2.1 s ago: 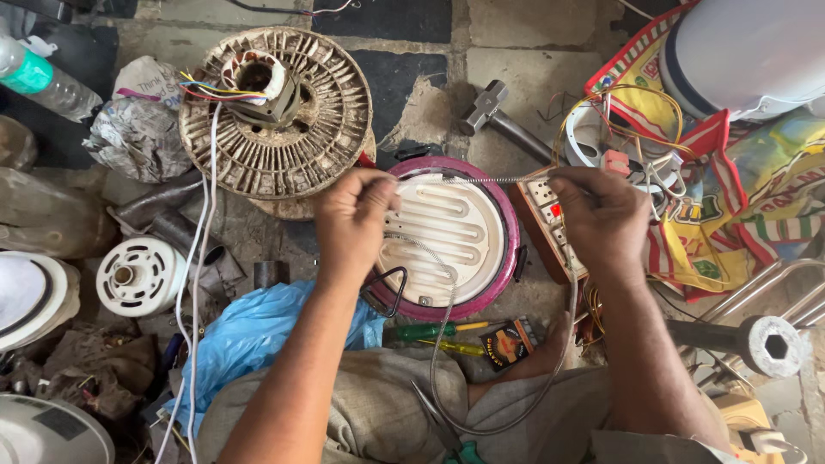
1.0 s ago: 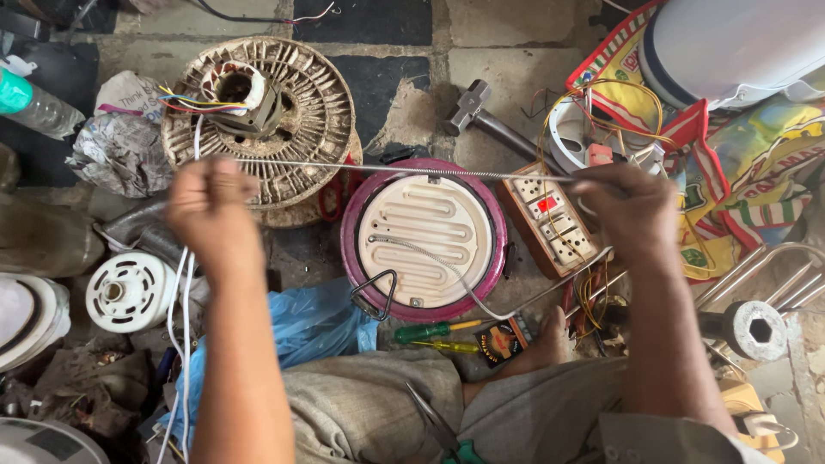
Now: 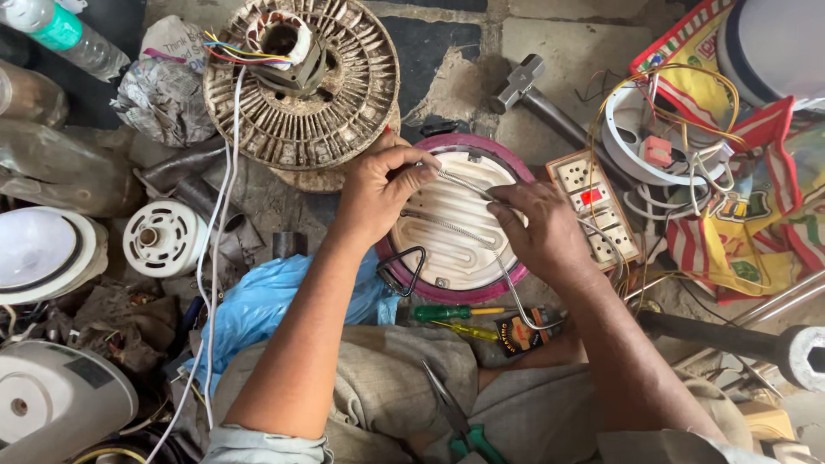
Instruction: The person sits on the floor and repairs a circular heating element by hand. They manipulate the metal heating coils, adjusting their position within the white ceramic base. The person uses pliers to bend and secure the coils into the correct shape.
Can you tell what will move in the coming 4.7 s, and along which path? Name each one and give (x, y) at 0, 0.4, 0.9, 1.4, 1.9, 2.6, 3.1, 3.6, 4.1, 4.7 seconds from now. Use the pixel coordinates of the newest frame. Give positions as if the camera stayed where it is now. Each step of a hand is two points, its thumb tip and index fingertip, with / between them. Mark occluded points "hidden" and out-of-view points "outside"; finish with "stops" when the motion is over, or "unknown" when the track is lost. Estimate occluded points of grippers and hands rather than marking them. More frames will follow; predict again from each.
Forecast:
long coiled metal heating wire: (472, 189) (470, 184) (465, 196) (467, 205) (474, 212) (488, 213) (476, 207) (485, 222) (480, 206) (480, 210)
left hand: (439, 176)/(435, 164) (426, 176)/(435, 161) (406, 186)/(412, 178) (411, 201)/(413, 193) (398, 204)/(401, 204) (401, 194)/(407, 188) (429, 213)/(433, 209) (455, 220)/(468, 218) (441, 196)/(448, 191) (452, 206)/(456, 194)
right hand: (490, 206)/(493, 187) (498, 206)/(499, 188) (499, 211)/(502, 198) (498, 219)/(500, 204) (503, 222)/(506, 206) (549, 220)/(555, 197) (493, 261)/(513, 237) (501, 245)/(509, 230) (500, 223)/(514, 214) (507, 218)/(513, 206)

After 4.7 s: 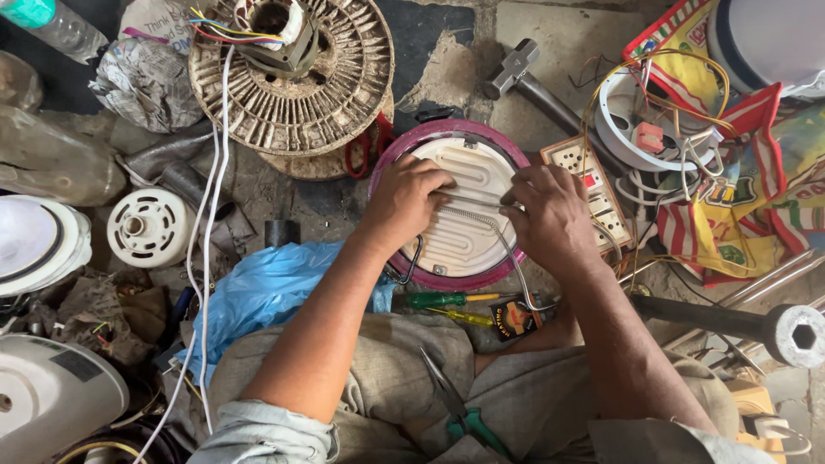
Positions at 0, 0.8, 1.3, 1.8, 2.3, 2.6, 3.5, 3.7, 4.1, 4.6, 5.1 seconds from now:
long coiled metal heating wire: (477, 202) (493, 182) (479, 210) (519, 188) (491, 204) (492, 203) (492, 204) (494, 204) (492, 210) (486, 208) (465, 204)
left hand: (448, 198)/(452, 186) (456, 205)/(455, 193) (446, 202)/(454, 200) (518, 204)/(509, 187) (484, 198)/(470, 186) (482, 197)/(471, 188) (481, 194)/(471, 188) (487, 195)/(472, 188) (486, 196)/(471, 191) (482, 187)/(464, 188) (447, 190)/(429, 187)
right hand: (504, 211)/(511, 198) (475, 194)/(484, 198) (499, 207)/(511, 206) (507, 212)/(516, 199) (493, 212)/(512, 206) (492, 212)/(508, 206) (499, 221)/(500, 213) (512, 242)/(501, 221) (501, 253)/(497, 221) (501, 246)/(494, 220) (510, 246)/(507, 228)

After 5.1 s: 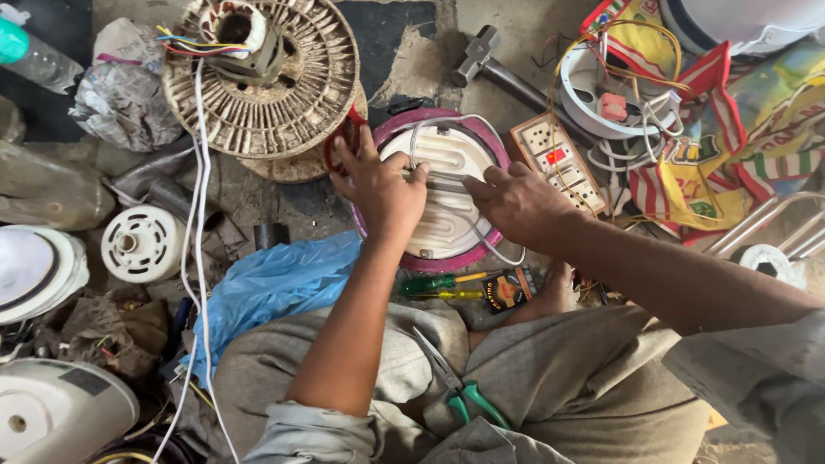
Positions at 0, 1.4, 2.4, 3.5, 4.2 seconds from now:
long coiled metal heating wire: (445, 182) (408, 162) (402, 180) stops
left hand: (426, 170)/(410, 170) (401, 169)/(389, 163) (397, 156)/(379, 162) (397, 153)/(372, 143) (384, 146)/(367, 144)
right hand: (491, 216)/(487, 200) (407, 158)/(413, 147) (404, 211)/(406, 168) (410, 215)/(402, 168) (409, 215)/(402, 169)

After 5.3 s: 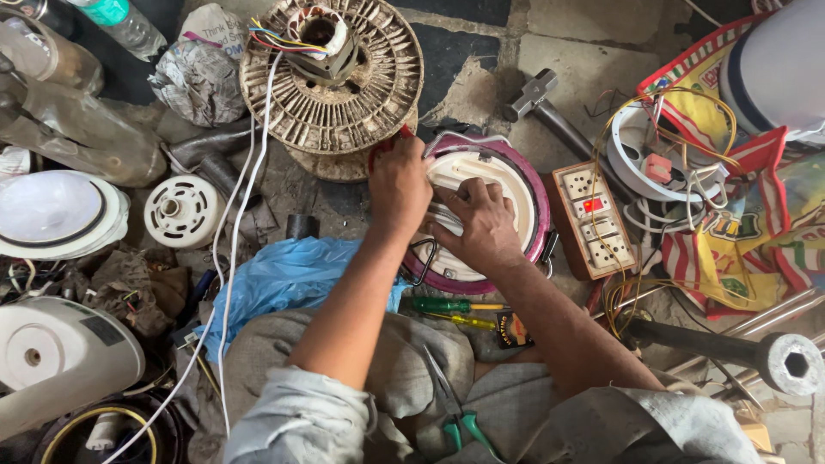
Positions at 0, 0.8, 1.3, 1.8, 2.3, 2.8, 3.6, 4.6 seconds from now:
long coiled metal heating wire: (440, 210) (480, 201) (479, 200) (453, 197) (448, 200) (443, 198) stops
left hand: (428, 159)/(417, 154) (449, 173)/(466, 174) (454, 174)/(461, 172) (454, 169)/(461, 170) (449, 169)/(435, 163) (434, 157)/(425, 161) (450, 162)/(434, 157) (428, 176)/(422, 165)
right hand: (432, 232)/(441, 193) (518, 200)/(510, 170) (520, 168)/(518, 155) (444, 220)/(457, 196) (443, 222)/(451, 191) (450, 221)/(450, 193) (447, 192)/(450, 188) (462, 205)/(452, 162)

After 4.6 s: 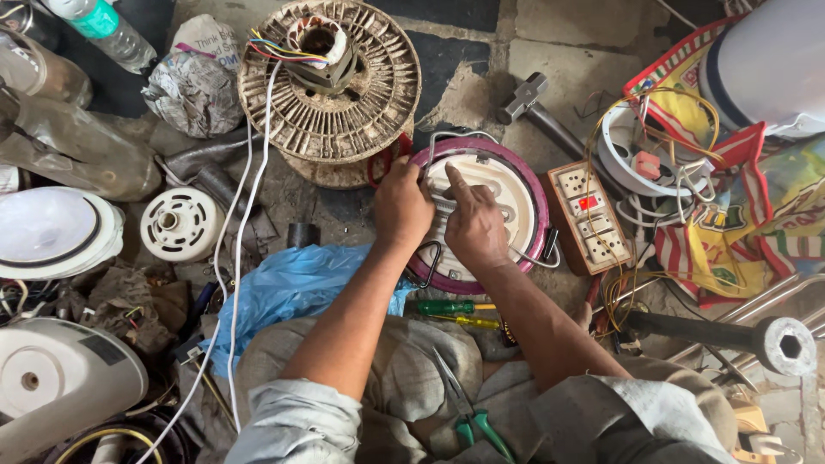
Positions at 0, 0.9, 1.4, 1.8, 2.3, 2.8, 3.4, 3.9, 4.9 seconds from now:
long coiled metal heating wire: (441, 201) (454, 205) (449, 201) (457, 202) (455, 202) (461, 200) (457, 200) (467, 205) (489, 205)
left hand: (425, 181)/(418, 170) (423, 186)/(440, 169) (429, 185)/(413, 155) (426, 182)/(417, 153) (418, 190)/(430, 182) (423, 201)/(426, 191) (419, 192)/(429, 182) (443, 190)/(451, 184) (481, 183)/(467, 173)
right hand: (460, 209)/(450, 166) (439, 183)/(450, 174) (456, 182)/(474, 179) (474, 188)/(492, 187) (478, 192)/(496, 186) (479, 190)/(497, 186) (478, 193)/(495, 190) (483, 195)/(498, 188) (495, 197)/(506, 194)

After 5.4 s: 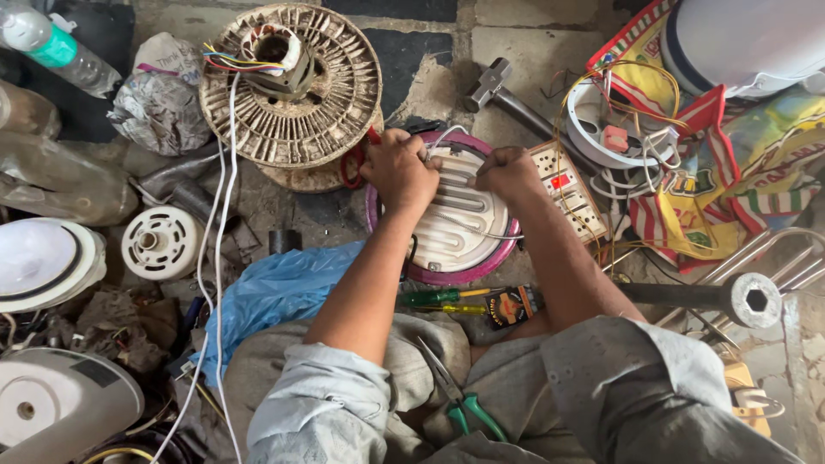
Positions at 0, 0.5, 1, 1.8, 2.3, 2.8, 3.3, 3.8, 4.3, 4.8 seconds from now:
left hand: (440, 163)/(424, 162) (437, 164)/(424, 158) (439, 163)/(425, 162) (431, 165)/(416, 146) (434, 164)/(414, 148) (425, 159)/(415, 146) (437, 179)/(447, 167) (438, 167)/(437, 161) stops
right hand: (471, 187)/(483, 181) (474, 182)/(480, 172) (480, 200)/(469, 182) (461, 157)/(449, 125) (467, 163)/(458, 156) (484, 182)/(463, 164) (485, 179)/(472, 166) (492, 182)/(481, 172) (496, 201)/(495, 197) (505, 223)/(502, 223)

